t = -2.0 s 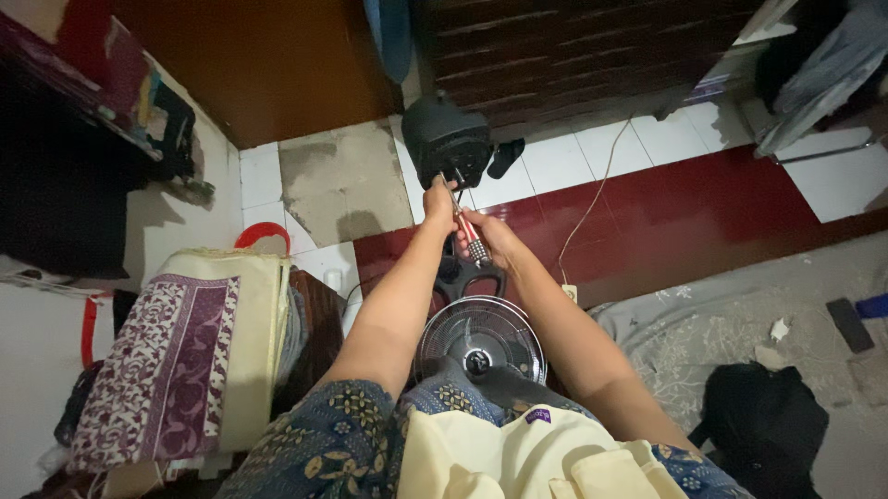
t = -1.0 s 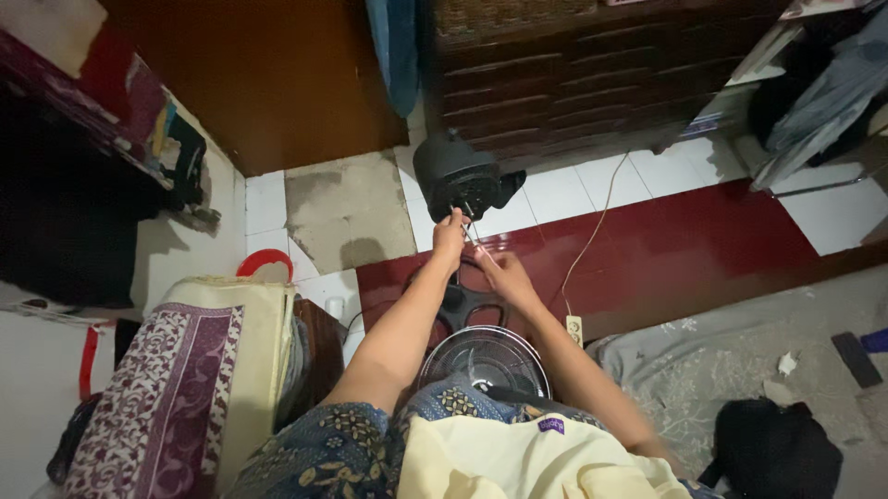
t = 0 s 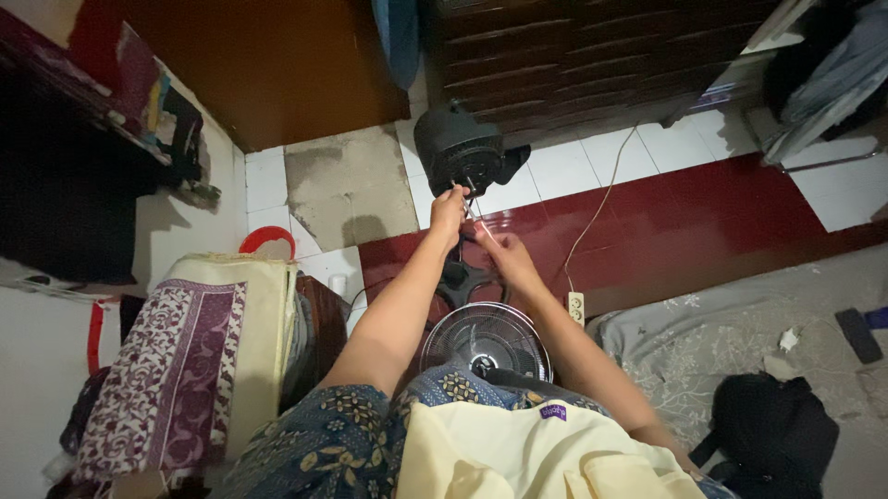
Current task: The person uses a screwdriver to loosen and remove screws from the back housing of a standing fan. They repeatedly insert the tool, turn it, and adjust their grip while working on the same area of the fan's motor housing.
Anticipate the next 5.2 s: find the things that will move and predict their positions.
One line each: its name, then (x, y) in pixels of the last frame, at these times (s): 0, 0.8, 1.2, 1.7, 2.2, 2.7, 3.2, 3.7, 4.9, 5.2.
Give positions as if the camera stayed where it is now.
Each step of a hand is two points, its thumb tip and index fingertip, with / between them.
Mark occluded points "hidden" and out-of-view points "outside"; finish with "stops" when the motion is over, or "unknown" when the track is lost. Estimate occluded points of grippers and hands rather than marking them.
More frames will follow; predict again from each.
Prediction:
left hand: (459, 185)/(470, 191) (457, 185)/(464, 189) (452, 184)/(455, 190) (451, 185)/(452, 195) (451, 186)/(456, 189) (457, 183)/(457, 190) (459, 179)/(455, 190) (461, 175)/(456, 189) (461, 178)/(460, 185) (461, 180)/(463, 180)
right hand: (482, 236)/(489, 245) (481, 231)/(478, 242) (479, 235)/(472, 244) (482, 232)/(471, 244) (486, 228)/(472, 237) (485, 227)/(470, 243) (489, 225)/(474, 241) (490, 221)/(474, 235) (488, 229)/(481, 241) (481, 235)/(492, 235)

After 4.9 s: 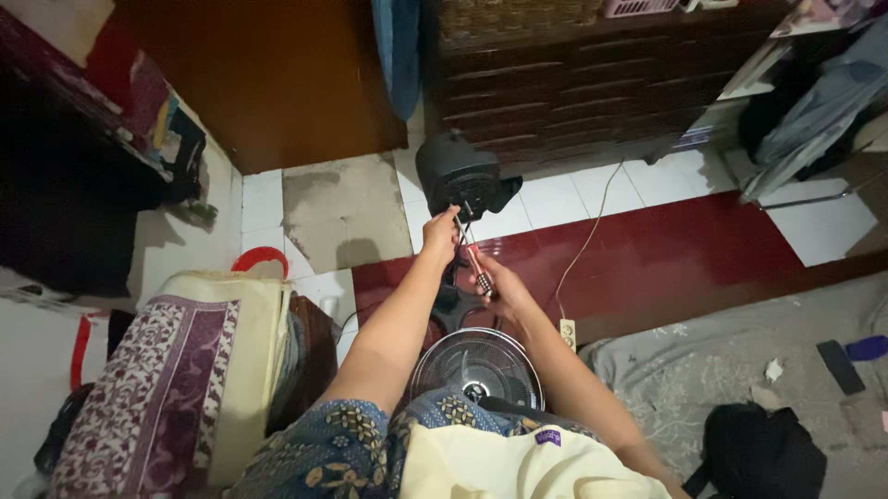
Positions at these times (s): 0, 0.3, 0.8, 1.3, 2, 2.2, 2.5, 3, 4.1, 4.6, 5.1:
red-handled screwdriver: (473, 259) (478, 256) (480, 254) (480, 256) (472, 259) (472, 259) (478, 260) (484, 260) (479, 157) stops
right hand: (483, 256)/(475, 268) (475, 261)/(486, 262) (475, 259)/(486, 263) (476, 263)/(484, 267) (476, 261)/(466, 272) (479, 261)/(468, 272) (484, 264)/(476, 274) (489, 264)/(482, 279) (467, 175)/(477, 159) stops

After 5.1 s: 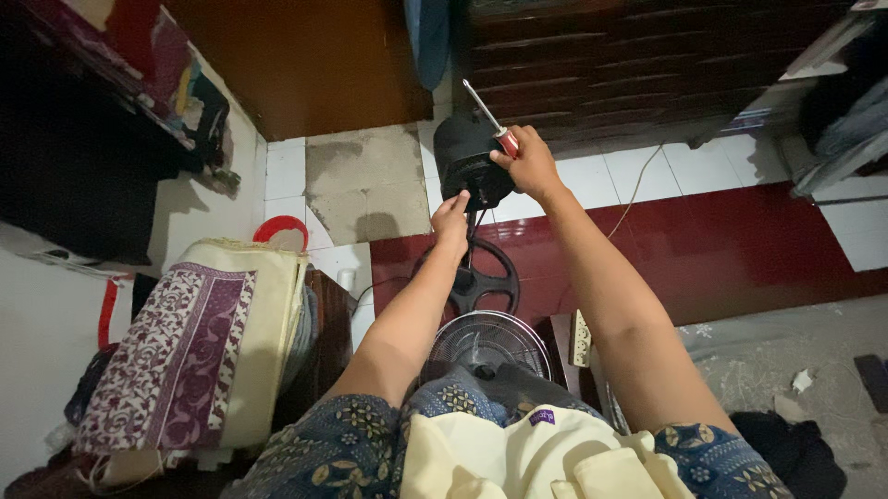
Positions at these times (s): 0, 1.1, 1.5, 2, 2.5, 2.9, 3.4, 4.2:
red-handled screwdriver: (505, 140) (513, 228) (523, 261) stops
left hand: (466, 192)/(466, 195) (472, 201)/(475, 185) (480, 203)/(482, 185) (484, 204)/(484, 186) (487, 208)/(486, 188) (487, 207)/(483, 187) (486, 208)/(479, 186) (489, 212)/(490, 190)
right hand: (493, 156)/(502, 138) (501, 237)/(513, 227) (514, 269)/(522, 259) (512, 278)/(522, 269) (513, 277)/(522, 271) (513, 277)/(521, 270) (512, 277)/(520, 269) (517, 278)/(529, 275)

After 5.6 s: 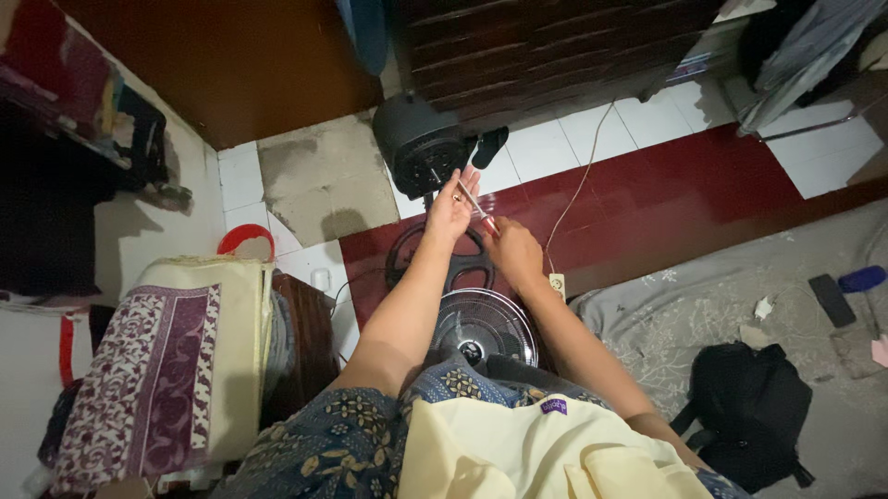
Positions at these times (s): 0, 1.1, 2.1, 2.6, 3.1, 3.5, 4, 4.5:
left hand: (454, 174)/(461, 170) (448, 176)/(453, 167) (452, 177)/(454, 169) (452, 174)/(454, 166) (448, 179)/(452, 172) (443, 188)/(442, 192) (436, 183)/(437, 192) (430, 194)/(435, 195)
right hand: (486, 233)/(493, 227) (471, 225)/(480, 222) (470, 224)/(481, 219) (471, 220)/(480, 211) (472, 217)/(480, 209) (472, 214)/(480, 214) (477, 215)/(488, 217) (478, 214)/(490, 221)

